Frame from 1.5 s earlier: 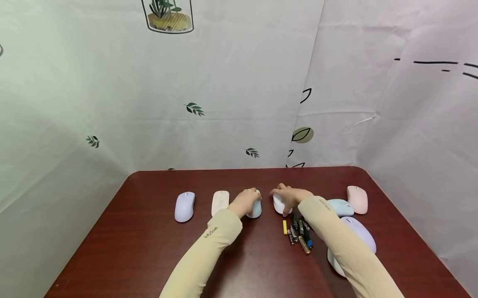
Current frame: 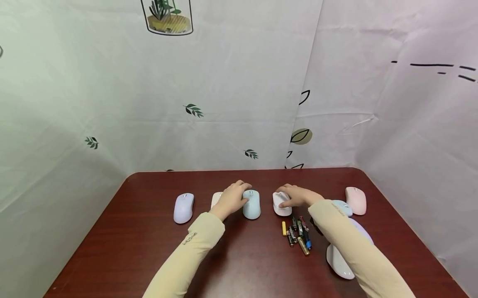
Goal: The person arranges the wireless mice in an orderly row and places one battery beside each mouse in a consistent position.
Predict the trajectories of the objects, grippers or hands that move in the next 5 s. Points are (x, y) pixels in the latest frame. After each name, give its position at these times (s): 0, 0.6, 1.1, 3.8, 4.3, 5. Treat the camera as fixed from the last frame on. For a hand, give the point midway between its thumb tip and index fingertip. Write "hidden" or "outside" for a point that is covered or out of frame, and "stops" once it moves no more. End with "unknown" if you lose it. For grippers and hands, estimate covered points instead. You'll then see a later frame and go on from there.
pink mouse: (356, 200) (356, 200) hidden hidden hidden (319, 190)
left hand: (246, 195) (219, 201) (202, 204) (176, 212) (173, 207) (176, 209)
right hand: (275, 202) (304, 189) (339, 189) unknown

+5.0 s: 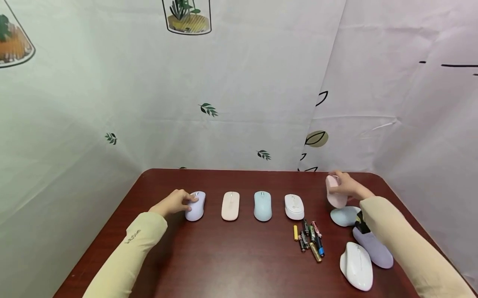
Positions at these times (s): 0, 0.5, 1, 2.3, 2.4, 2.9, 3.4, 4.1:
pink mouse: (336, 191) (298, 203) (253, 215) (179, 260) (179, 260) (180, 259) (180, 258) (183, 255)
right hand: (330, 185) (291, 196) (244, 209) (168, 252) (168, 252) (170, 250) (170, 248) (197, 236)

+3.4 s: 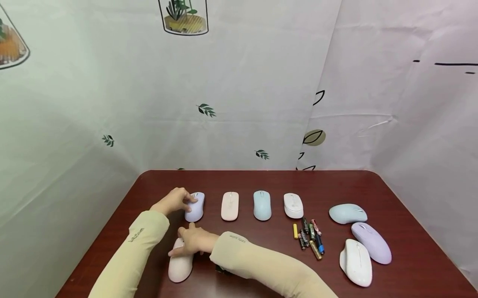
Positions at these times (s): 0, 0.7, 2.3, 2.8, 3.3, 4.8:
large white ergonomic mouse: (356, 262) (356, 262) (356, 262) hidden hidden (300, 246)
left hand: (189, 208) (189, 208) (212, 214) (217, 215) (218, 213) (184, 257)
right hand: (170, 250) (198, 237) (327, 242) unknown

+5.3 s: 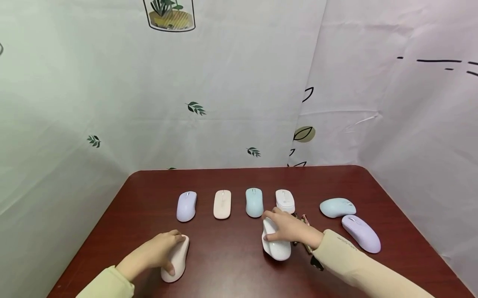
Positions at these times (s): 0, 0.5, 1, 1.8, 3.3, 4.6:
large white ergonomic mouse: (276, 239) (244, 236) (214, 245) (217, 255) stops
left hand: (173, 262) (173, 262) (172, 263) (173, 263) (173, 259) (216, 253)
right hand: (261, 233) (229, 230) (199, 240) (202, 247) (228, 235) (343, 223)

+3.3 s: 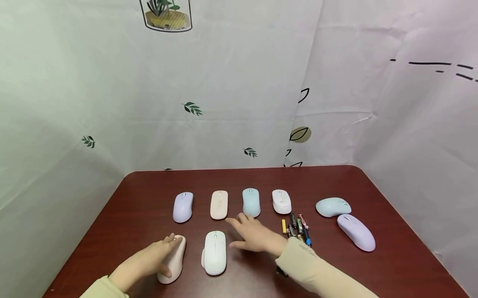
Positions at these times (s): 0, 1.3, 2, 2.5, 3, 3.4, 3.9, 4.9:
lavender mouse: (356, 232) (356, 232) (357, 233) (349, 229) (323, 230) (299, 238) (272, 243) (254, 248)
left hand: (170, 260) (213, 253) (210, 259) stops
right hand: (225, 235) (339, 222) (343, 230) (336, 225) (313, 220) (288, 229) (260, 235) (238, 240)

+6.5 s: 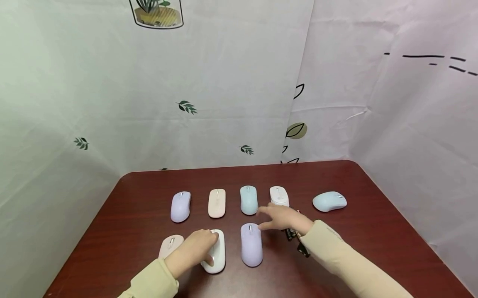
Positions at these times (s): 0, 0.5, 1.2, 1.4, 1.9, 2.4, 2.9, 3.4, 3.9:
left hand: (207, 259) (208, 257) (206, 258) (210, 256) (247, 244) (253, 253) stops
right hand: (256, 225) (294, 211) (327, 204) (331, 201) (326, 193) (329, 205) (317, 205) (323, 199) (327, 201)

